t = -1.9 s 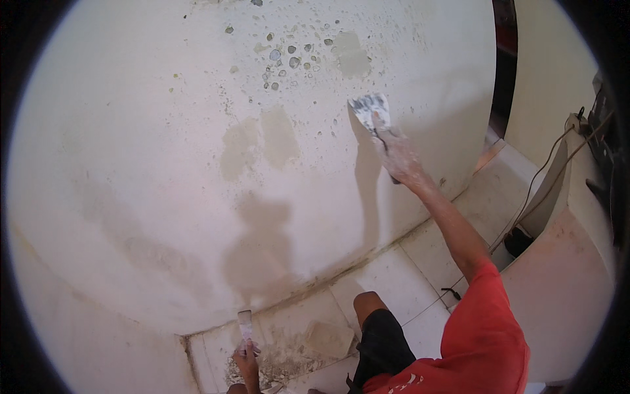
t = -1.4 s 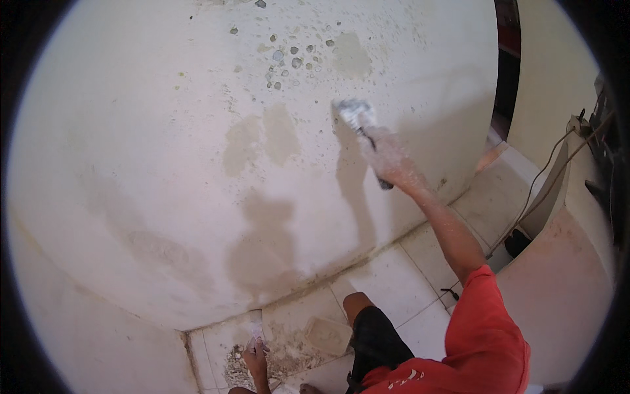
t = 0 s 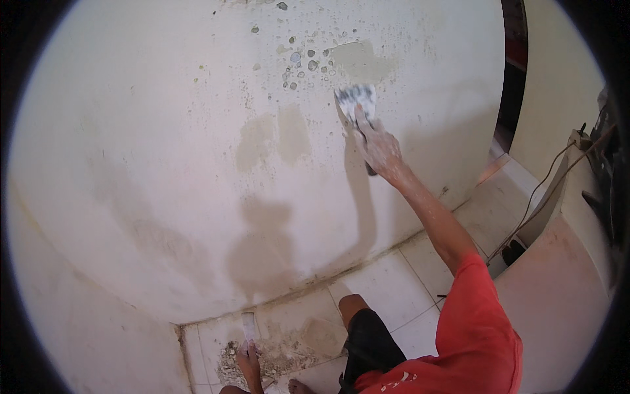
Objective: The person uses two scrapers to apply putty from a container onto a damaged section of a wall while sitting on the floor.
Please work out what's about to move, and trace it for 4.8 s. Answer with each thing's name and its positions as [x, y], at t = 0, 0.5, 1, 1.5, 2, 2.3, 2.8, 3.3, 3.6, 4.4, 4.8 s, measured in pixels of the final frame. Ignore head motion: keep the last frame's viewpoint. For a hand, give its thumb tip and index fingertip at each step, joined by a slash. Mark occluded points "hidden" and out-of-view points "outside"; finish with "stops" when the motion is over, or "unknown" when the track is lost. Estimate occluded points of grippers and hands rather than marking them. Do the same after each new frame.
wide metal scraper: [360, 118] [342, 121] [374, 117] [386, 72] [382, 41] [365, 103] [378, 58] [398, 66] [378, 128] [392, 85] [369, 110]
right hand: [358, 131]/[362, 104] [337, 124]/[345, 104] [375, 122]/[374, 98] [389, 86]/[388, 61] [375, 49]/[380, 34] [364, 121]/[365, 94] [369, 67]/[375, 55] [388, 76]/[396, 61] [375, 137]/[377, 112] [379, 87]/[380, 89] [361, 116]/[370, 99]

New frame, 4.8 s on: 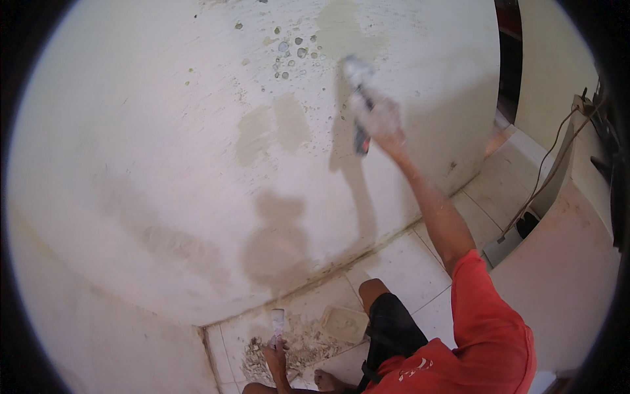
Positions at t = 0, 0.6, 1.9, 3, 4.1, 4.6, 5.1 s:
wide metal scraper: [361, 92] [325, 76] [325, 148] [325, 253] [360, 305] [350, 317] [351, 324]
narrow putty knife: [278, 329] [280, 328] [281, 327] [305, 304] [315, 331] [325, 332] [330, 334]
left hand: [279, 338]/[285, 341] [280, 339]/[283, 340] [283, 338]/[287, 342] [304, 314]/[313, 321] [318, 334]/[326, 334] [327, 335]/[330, 332] [331, 336]/[335, 335]
right hand: [354, 98]/[362, 80] [332, 95]/[321, 67] [329, 158]/[326, 132] [343, 251]/[327, 247] [368, 304]/[361, 303] [350, 313]/[348, 312] [351, 318]/[347, 317]

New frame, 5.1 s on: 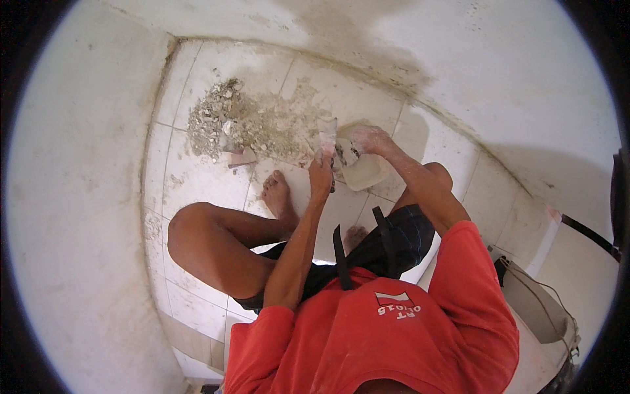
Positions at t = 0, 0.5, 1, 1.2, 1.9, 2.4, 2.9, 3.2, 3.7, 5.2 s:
wide metal scraper: [352, 150] [359, 153] [361, 157] [374, 155] [458, 144] [462, 132] [452, 184] [522, 175] hidden hidden
narrow putty knife: [327, 145] [334, 144] [331, 145] [319, 139] [381, 172] [391, 166] [373, 130] [312, 97] [277, 46] [276, 60]
left hand: [327, 150]/[330, 150] [330, 151]/[332, 148] [330, 150]/[333, 152] [317, 145]/[321, 148] [377, 181]/[384, 184] [378, 186]/[384, 190] [332, 152]/[362, 125] [294, 116]/[300, 101] [272, 55]/[285, 62] [273, 66]/[284, 68]
right hand: [358, 145]/[355, 139] [363, 150]/[362, 142] [367, 150]/[366, 146] [385, 151]/[384, 149] [474, 158]/[467, 142] [471, 152]/[470, 134] [466, 196]/[456, 186] [526, 207]/[518, 182] unknown

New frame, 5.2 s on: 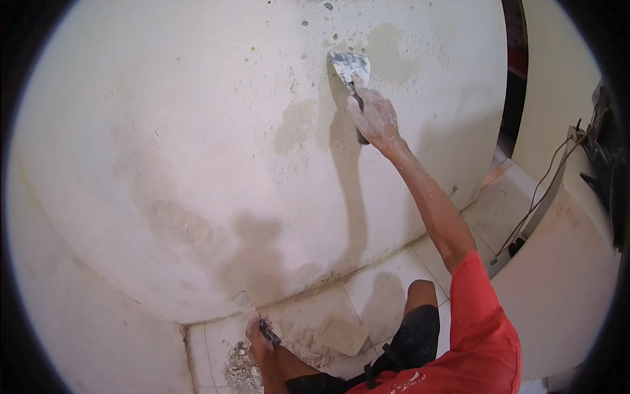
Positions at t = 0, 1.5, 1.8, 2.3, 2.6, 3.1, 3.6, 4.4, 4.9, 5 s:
wide metal scraper: [354, 86] [335, 137] [358, 99] [357, 101] [361, 115] [371, 127] [349, 98] [360, 138] [372, 112] [384, 135]
right hand: [354, 99]/[357, 73] [336, 155]/[339, 131] [352, 112]/[362, 95] [352, 114]/[361, 98] [360, 134]/[362, 108] [370, 145]/[373, 121] [342, 112]/[348, 97] [364, 157]/[359, 130] [380, 125]/[370, 102] [393, 146]/[385, 124]

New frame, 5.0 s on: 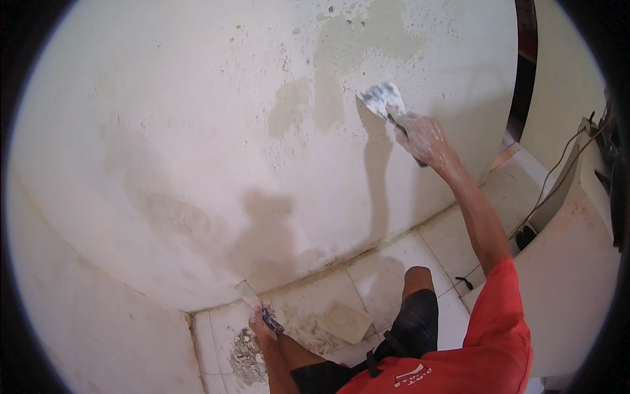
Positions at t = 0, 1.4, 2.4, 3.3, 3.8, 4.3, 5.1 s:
wide metal scraper: [390, 114] [385, 121] [382, 151] [358, 178] [382, 211] [390, 182] [357, 75]
right hand: [399, 126]/[390, 103] [383, 145]/[385, 119] [377, 168]/[384, 144] [355, 195]/[359, 172] [385, 226]/[383, 210] [396, 203]/[393, 187] [343, 82]/[344, 86]

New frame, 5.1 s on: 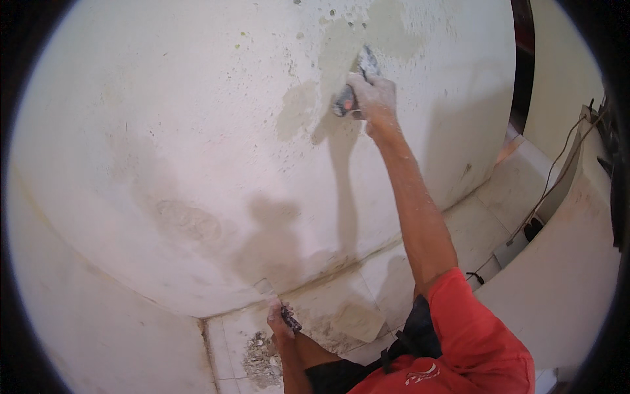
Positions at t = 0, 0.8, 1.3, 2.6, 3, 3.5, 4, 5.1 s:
wide metal scraper: [362, 77] [352, 85] [434, 60] [383, 73] [415, 34] [415, 25] [392, 11] [398, 11]
left hand: [275, 304]/[282, 303] [275, 303]/[282, 301] [272, 306]/[277, 303] [273, 303]/[279, 303] [272, 306]/[279, 304] [267, 312]/[274, 311] stops
right hand: [349, 84]/[350, 88] [340, 88]/[345, 87] [427, 63]/[428, 57] [380, 87]/[384, 78] [423, 54]/[424, 38] [425, 13]/[426, 9] [397, 5]/outside [406, 4]/outside

